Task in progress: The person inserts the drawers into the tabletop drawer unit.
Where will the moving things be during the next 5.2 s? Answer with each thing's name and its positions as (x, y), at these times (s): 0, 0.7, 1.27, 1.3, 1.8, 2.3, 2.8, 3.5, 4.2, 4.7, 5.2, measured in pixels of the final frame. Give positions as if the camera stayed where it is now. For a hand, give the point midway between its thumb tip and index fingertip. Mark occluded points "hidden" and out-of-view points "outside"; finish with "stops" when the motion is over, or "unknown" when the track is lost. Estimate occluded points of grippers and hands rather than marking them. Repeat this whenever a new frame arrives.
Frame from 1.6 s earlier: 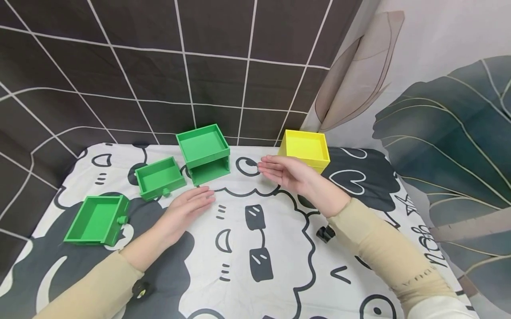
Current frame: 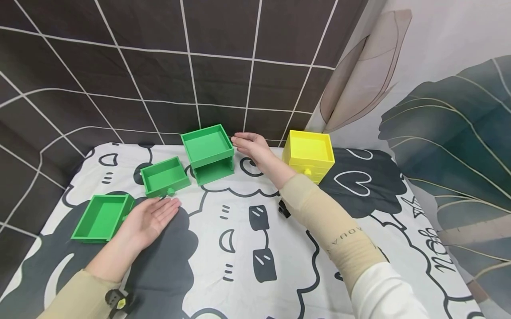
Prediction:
green drawer with knob: (165, 177) (165, 177) (165, 177) (165, 177) (165, 177) (163, 177) (162, 176) (156, 179) (166, 184) (178, 187) (195, 190)
left hand: (167, 198) (169, 194) (174, 192) (173, 192) (173, 192) (172, 190) (170, 187) (164, 194) (169, 204) (182, 209) (200, 210)
right hand: (236, 136) (226, 131) (222, 130) (222, 130) (225, 131) (230, 134) (232, 139) stops

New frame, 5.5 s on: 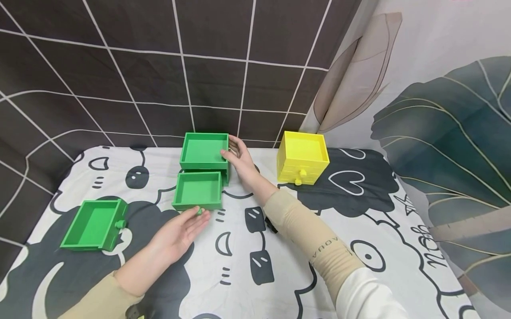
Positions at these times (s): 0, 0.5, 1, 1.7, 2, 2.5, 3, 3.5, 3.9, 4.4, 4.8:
green drawer with knob: (198, 191) (201, 187) (203, 186) (201, 185) (202, 184) (203, 180) (204, 177) (204, 174) stops
left hand: (202, 209) (206, 205) (208, 203) (204, 201) (207, 199) (208, 191) (209, 183) (210, 175) stops

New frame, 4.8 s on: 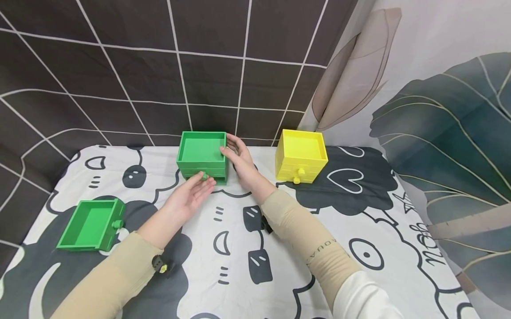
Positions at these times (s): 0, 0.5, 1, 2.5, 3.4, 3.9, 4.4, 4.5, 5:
green drawer with knob: (91, 224) (91, 224) (91, 224) (91, 224) (91, 225) (91, 226) (90, 227) (93, 226) (118, 219)
left hand: (207, 174) (198, 189) (184, 208) (137, 222) (118, 218) unknown

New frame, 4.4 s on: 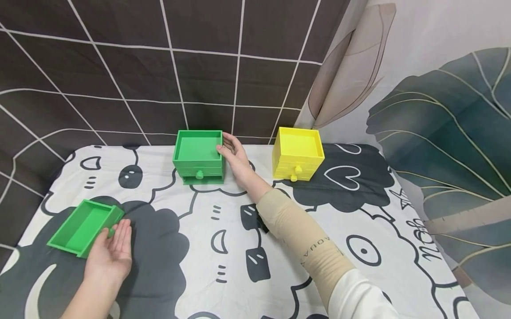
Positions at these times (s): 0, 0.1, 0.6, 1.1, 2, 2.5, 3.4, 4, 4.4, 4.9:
green drawer with knob: (85, 228) (88, 227) (113, 219) (146, 212) (186, 202) (197, 196) (199, 193) (199, 192) (199, 191) (200, 188)
left hand: (110, 224) (112, 225) (135, 223) (162, 223) (195, 218) (205, 213) (207, 209) (206, 207) (206, 205) (207, 199)

